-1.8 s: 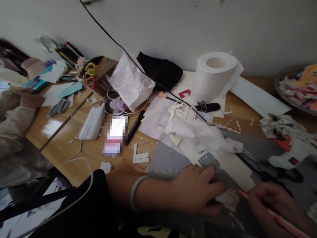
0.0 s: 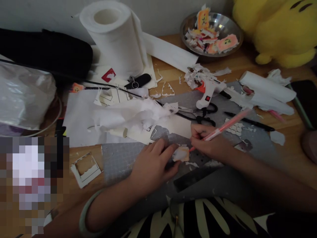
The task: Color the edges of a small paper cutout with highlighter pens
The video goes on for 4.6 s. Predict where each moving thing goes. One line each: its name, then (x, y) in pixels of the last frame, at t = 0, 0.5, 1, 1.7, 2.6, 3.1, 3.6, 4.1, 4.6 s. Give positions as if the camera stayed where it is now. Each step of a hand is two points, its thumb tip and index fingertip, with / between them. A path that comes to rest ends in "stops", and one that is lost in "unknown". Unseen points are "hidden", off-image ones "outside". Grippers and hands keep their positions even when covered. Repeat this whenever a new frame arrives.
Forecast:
left hand: (176, 160)/(176, 147) (177, 161)/(176, 148) (177, 161)/(176, 148) (178, 161)/(174, 151) (178, 161)/(175, 151) (179, 161)/(172, 156) stops

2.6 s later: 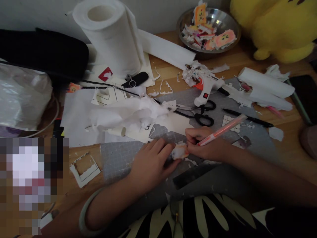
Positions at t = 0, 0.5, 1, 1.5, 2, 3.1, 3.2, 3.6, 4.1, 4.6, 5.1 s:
left hand: (177, 159)/(174, 149) (178, 159)/(171, 154) (178, 160)/(170, 156) (178, 160)/(169, 155) (178, 159)/(170, 155) (172, 161)/(176, 147) stops

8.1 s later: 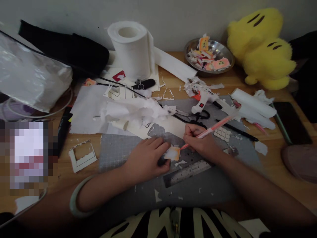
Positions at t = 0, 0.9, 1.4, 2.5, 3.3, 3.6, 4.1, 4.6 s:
left hand: (167, 160)/(168, 150) (166, 160)/(167, 150) (167, 160)/(167, 150) (163, 152)/(165, 146) (170, 158)/(171, 144) stops
right hand: (184, 139)/(192, 140) (183, 143)/(191, 143) (183, 142)/(191, 142) (182, 141)/(190, 142) (178, 139)/(187, 142) (178, 140)/(186, 142) (177, 140)/(186, 143) (178, 143)/(187, 145)

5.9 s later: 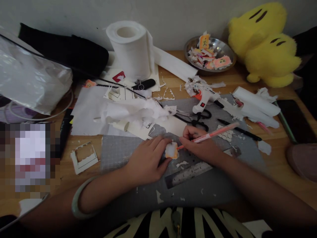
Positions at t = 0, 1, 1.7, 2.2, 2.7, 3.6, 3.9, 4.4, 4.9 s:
orange highlighter pen: (209, 136) (209, 137) (210, 139) (207, 141) (205, 143) (206, 142) (206, 142) (206, 141) (202, 144)
left hand: (169, 158)/(172, 143) (169, 158)/(173, 144) (167, 158)/(174, 144) (173, 163)/(168, 146) (170, 158)/(170, 145) (168, 158)/(171, 145) (168, 158)/(171, 146) (168, 158)/(171, 145) (148, 145)/(158, 128)
right hand: (180, 139)/(189, 143) (179, 139)/(187, 143) (179, 139)/(187, 143) (177, 145)/(186, 147) (175, 147)/(184, 148) (177, 145)/(185, 147) (177, 147)/(185, 148) (179, 147)/(186, 148) (180, 150)/(181, 146)

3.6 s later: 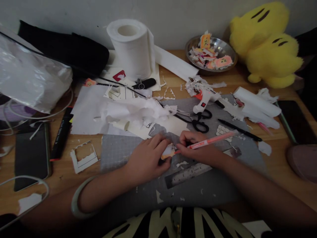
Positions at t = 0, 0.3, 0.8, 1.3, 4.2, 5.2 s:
orange highlighter pen: (207, 142) (206, 142) (207, 141) (202, 144) (170, 136) (166, 128)
pink highlighter pen: (264, 128) (264, 128) (264, 128) (264, 128) (220, 180) (210, 151)
left hand: (168, 158)/(171, 145) (168, 158)/(171, 145) (168, 158)/(172, 145) (148, 145)/(158, 128) (171, 166)/(174, 148) (172, 172)/(163, 139)
right hand: (178, 145)/(186, 147) (178, 147)/(185, 148) (179, 147)/(186, 148) (180, 150)/(181, 146) (238, 190)/(236, 193) (184, 141)/(177, 142)

